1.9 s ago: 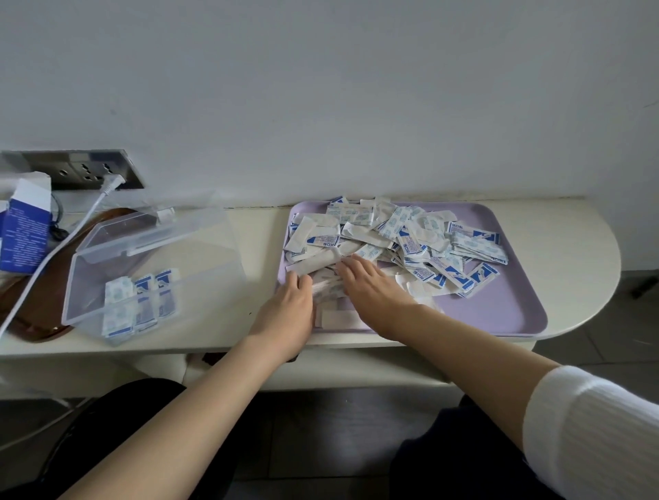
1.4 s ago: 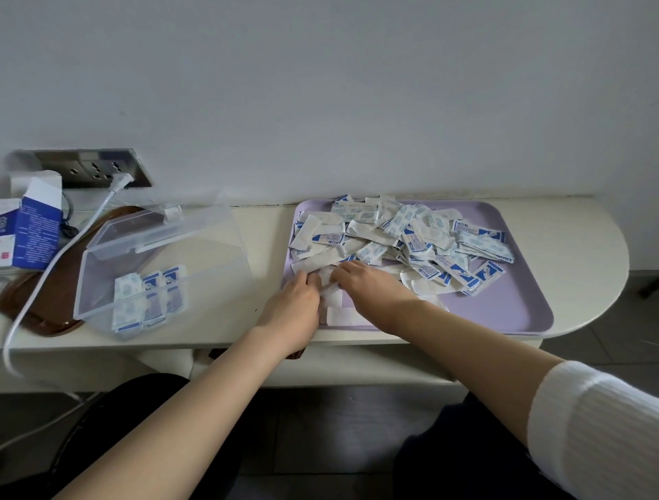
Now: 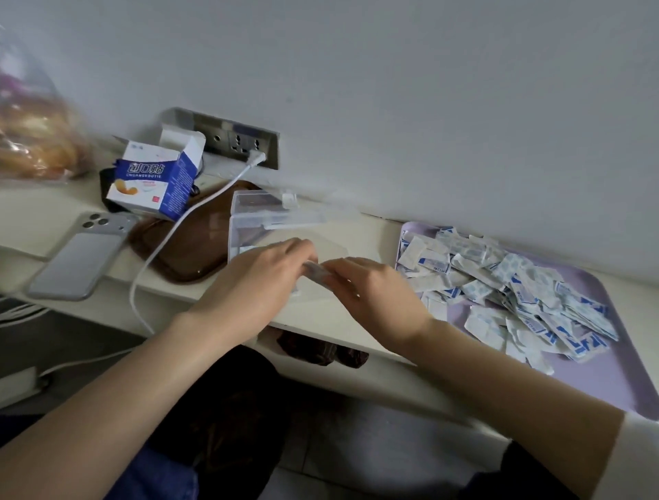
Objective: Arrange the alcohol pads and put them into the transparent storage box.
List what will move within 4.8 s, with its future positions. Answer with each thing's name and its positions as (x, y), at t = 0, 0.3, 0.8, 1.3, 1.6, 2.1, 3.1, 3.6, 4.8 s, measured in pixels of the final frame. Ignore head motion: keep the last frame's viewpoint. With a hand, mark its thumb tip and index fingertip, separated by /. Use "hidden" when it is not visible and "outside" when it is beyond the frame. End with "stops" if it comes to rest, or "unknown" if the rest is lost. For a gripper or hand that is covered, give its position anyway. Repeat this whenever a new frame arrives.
first stack of wrapped pads: (316, 272) (290, 221) (314, 255) (307, 269) stops
left hand: (295, 275)/(307, 267) (274, 250)/(266, 227) (266, 259)/(278, 254) (268, 261)/(278, 254) (268, 261)/(278, 254) (269, 260)/(280, 253) (315, 310)/(333, 298) (438, 318)/(442, 300) (456, 288)/(448, 298)
right hand: (321, 271)/(323, 273) (312, 227)/(324, 243) (314, 252)/(333, 257) (313, 268)/(321, 266) (320, 265)/(321, 267) (315, 264)/(316, 268) (434, 287)/(426, 259) (485, 325)/(503, 276) (471, 292)/(456, 290)

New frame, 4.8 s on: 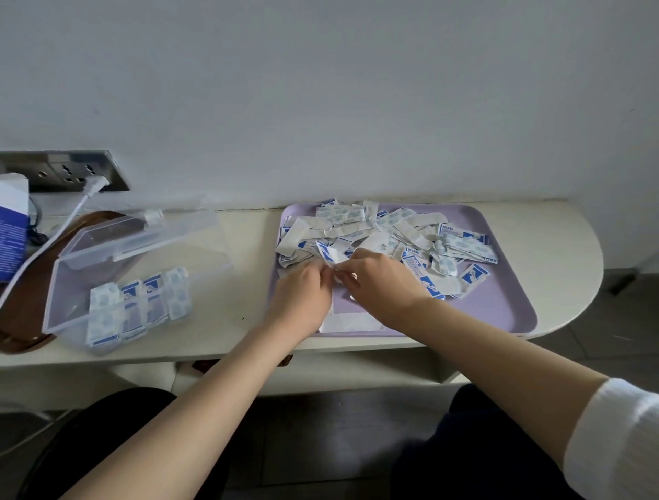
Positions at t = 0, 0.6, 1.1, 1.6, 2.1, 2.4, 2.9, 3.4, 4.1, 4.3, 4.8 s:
second stack of wrapped pads: (329, 255) (313, 242) (316, 239) (317, 242) (319, 280) (329, 282) (289, 256) (320, 244) (325, 261) (326, 279) (321, 283)
left hand: (326, 264)/(326, 275) (310, 258)/(308, 274) (310, 255)/(301, 272) (319, 257)/(312, 271) (312, 290)/(310, 294) (315, 295)/(314, 285) (284, 272)/(288, 264) (314, 260)/(325, 269) (314, 277)/(317, 271) (313, 284)/(311, 273) (299, 303)/(305, 278)
right hand: (335, 264)/(330, 265) (331, 283)/(314, 259) (326, 269)/(323, 254) (332, 263)/(326, 270) (340, 281)/(340, 250) (342, 304)/(337, 257) (350, 262)/(349, 264) (327, 248)/(332, 253) (343, 265)/(320, 236) (342, 275)/(332, 264) (355, 291)/(325, 272)

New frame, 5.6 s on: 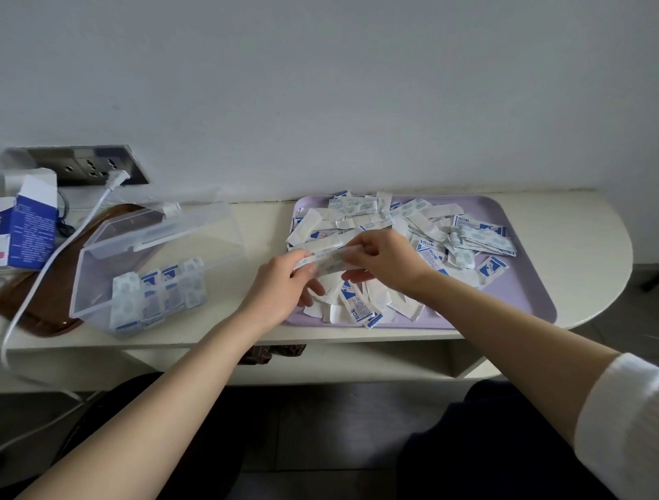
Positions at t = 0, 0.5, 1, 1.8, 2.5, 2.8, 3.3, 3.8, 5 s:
second stack of wrapped pads: (329, 259) (322, 269) (284, 300) (187, 307) (135, 244) (201, 253) (207, 265) (212, 271) (212, 276)
left hand: (310, 264)/(320, 270) (310, 268)/(318, 268) (259, 306)/(267, 311) (142, 305)/(142, 309) (80, 266)/(61, 232) (102, 292)/(120, 282) (98, 297)/(126, 276) (99, 294)/(127, 276) (139, 295)/(146, 276)
right hand: (344, 253)/(342, 257) (331, 266)/(321, 269) (310, 289)/(292, 291) (214, 305)/(211, 309) (136, 241)/(161, 248) (201, 250)/(220, 259) (221, 259)/(220, 259) (220, 261)/(218, 263) (261, 242)/(257, 228)

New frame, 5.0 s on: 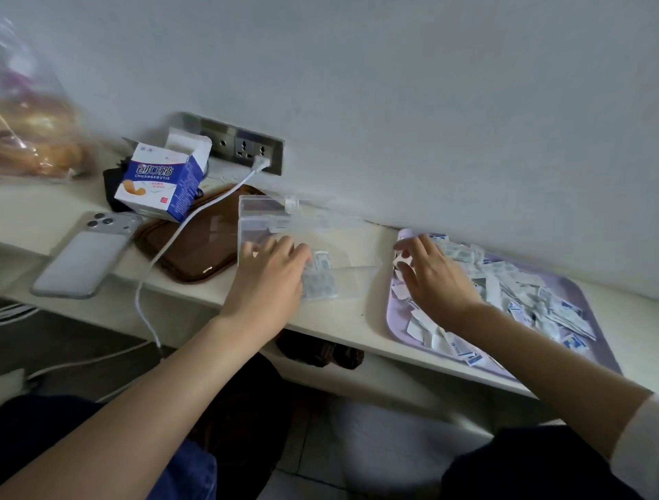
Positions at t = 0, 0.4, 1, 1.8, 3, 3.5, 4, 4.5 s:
third stack of wrapped pads: hidden hidden (440, 280) (469, 259) (452, 309) (459, 310) (453, 304) (449, 301)
left hand: (294, 274)/(303, 259) (367, 328)/(386, 318) (427, 290)/(422, 272) (432, 256)/(431, 269) (442, 308)/(425, 284) (455, 295)/(431, 293) (444, 324)/(427, 295) (440, 304)/(432, 294)
right hand: (401, 260)/(396, 247) (461, 312)/(473, 273) (499, 294)/(480, 288) (517, 254)/(504, 258) (473, 314)/(473, 295) (469, 314)/(478, 315) (458, 313)/(472, 289) (453, 304)/(461, 278)

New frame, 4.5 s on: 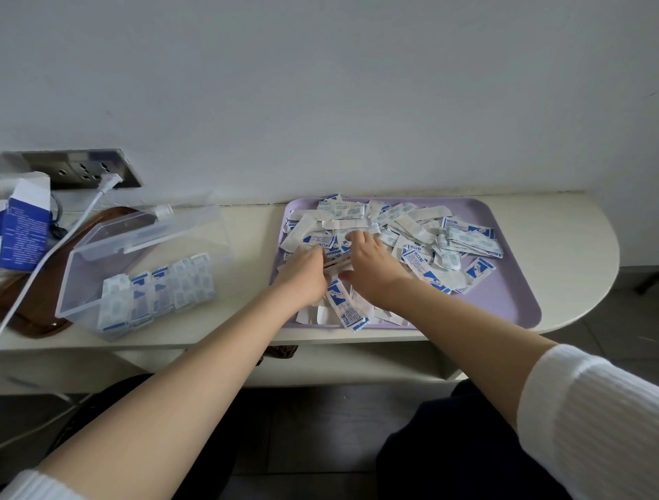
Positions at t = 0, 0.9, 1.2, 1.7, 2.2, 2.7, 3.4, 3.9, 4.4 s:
third stack of wrapped pads: (338, 265) (318, 271) (320, 274) (318, 275) (315, 277) (308, 278) (256, 307) (146, 274) (147, 253)
left hand: (329, 272)/(323, 262) (300, 278)/(301, 265) (303, 292)/(299, 273) (298, 284)/(296, 269) (290, 291)/(295, 269) (287, 290)/(292, 275) (221, 307)/(236, 309) (118, 276)/(123, 271) (70, 293)/(68, 270)
right hand: (338, 268)/(345, 237) (351, 276)/(326, 261) (347, 284)/(326, 259) (355, 270)/(323, 264) (345, 277)/(316, 271) (335, 270)/(310, 266) (268, 311)/(268, 309) (131, 274)/(157, 270) (150, 256)/(158, 262)

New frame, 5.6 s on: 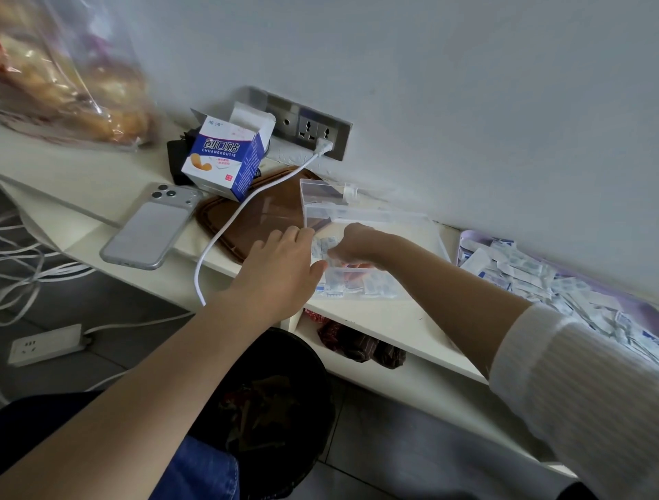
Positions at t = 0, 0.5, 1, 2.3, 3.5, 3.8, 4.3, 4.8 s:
third stack of wrapped pads: (327, 250) (334, 263) stops
loose bunch of wrapped pads: hidden hidden hidden (531, 338) (517, 290) (521, 303) (511, 310) (502, 312)
left hand: (327, 251)/(316, 220) (330, 253)/(316, 223) (352, 283)/(366, 267) (531, 364)/(498, 334) (506, 311)/(521, 308) (514, 318)/(527, 316) (509, 327)/(500, 289) (488, 316)/(490, 315)
right hand: (337, 251)/(339, 255) (343, 240)/(352, 248) (482, 291)/(476, 273) (532, 349)/(544, 343) (535, 311)/(528, 287) (523, 327)/(530, 302) (532, 327)/(527, 320) (523, 328)/(509, 316)

